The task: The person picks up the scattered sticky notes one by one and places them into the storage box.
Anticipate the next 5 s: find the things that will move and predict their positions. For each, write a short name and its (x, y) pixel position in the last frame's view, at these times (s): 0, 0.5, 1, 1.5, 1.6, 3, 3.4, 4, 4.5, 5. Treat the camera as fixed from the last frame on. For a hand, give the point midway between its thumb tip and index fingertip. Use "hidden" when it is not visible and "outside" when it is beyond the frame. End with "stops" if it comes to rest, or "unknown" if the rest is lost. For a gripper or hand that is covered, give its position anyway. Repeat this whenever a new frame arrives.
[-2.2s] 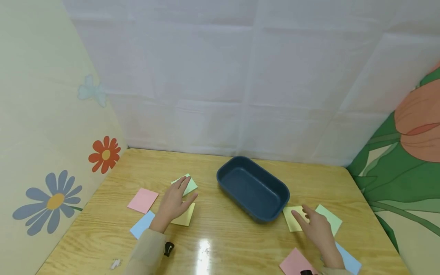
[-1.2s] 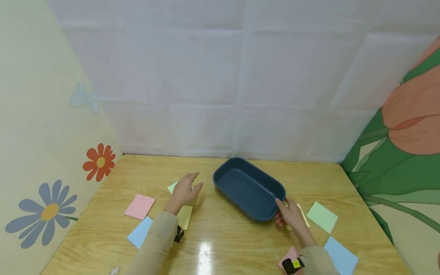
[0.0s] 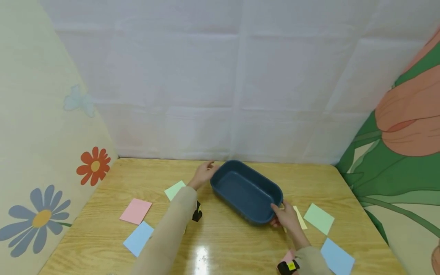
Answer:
dark blue storage box: (247, 192) (246, 193) (247, 192) (246, 193) (245, 193) (241, 197) stops
left hand: (218, 164) (223, 164) (224, 166) (221, 169) (220, 170) (214, 178) (213, 178) (212, 179) stops

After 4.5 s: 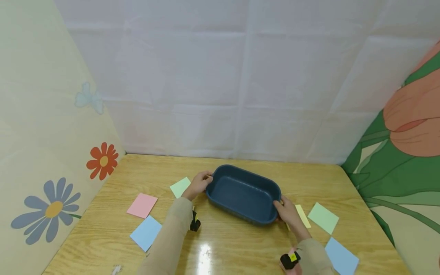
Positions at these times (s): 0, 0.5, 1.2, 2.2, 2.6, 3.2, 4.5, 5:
dark blue storage box: (243, 195) (243, 196) (242, 197) (240, 199) (239, 200) stops
left hand: (215, 178) (214, 179) (211, 182) (209, 187) (208, 189) (207, 192) (205, 196) (205, 197)

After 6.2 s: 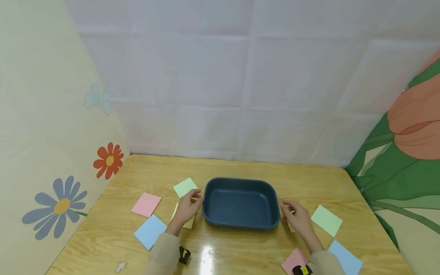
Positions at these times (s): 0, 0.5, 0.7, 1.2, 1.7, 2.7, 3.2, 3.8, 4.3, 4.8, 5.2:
right hand: (285, 206) (299, 216) (302, 217) (305, 217) (312, 215) (329, 213) (330, 213) (332, 218) stops

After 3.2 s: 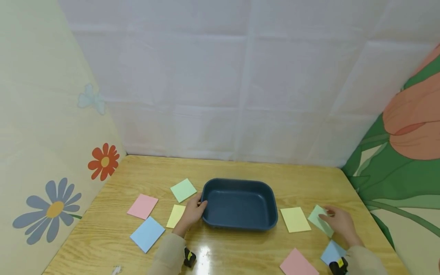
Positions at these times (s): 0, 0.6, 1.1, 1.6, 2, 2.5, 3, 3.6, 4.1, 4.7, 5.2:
light green sticky note pad: (323, 221) (323, 221) (323, 221) (322, 221) (323, 220) (323, 218) (324, 216) (324, 214) (321, 212) (316, 209) (310, 207)
right hand: (328, 213) (329, 218) (329, 218) (330, 219) (330, 219) (336, 214) (339, 212) (339, 209) (336, 206) (331, 202) (324, 200)

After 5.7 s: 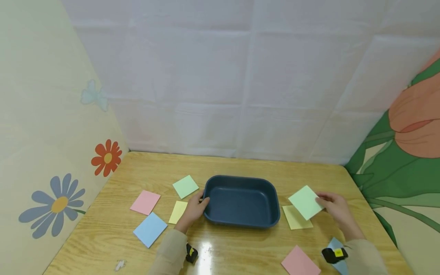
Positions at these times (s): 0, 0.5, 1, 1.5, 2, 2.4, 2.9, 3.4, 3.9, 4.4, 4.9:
light green sticky note pad: (307, 202) (300, 200) (294, 199) (289, 198) (283, 198) (276, 199) (271, 197) (263, 198) (253, 198) (244, 198) (237, 199)
right hand: (321, 197) (314, 194) (307, 192) (301, 191) (294, 191) (287, 191) (280, 191) (271, 191) (260, 191) (252, 192) (245, 194)

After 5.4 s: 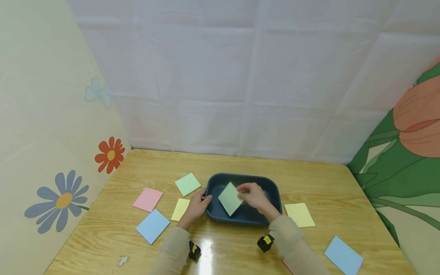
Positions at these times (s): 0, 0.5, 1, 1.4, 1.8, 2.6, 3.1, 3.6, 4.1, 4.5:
right hand: (239, 194) (236, 196) (238, 194) (240, 195) (245, 194) (258, 194) (264, 195) (271, 196) (277, 197) (282, 197)

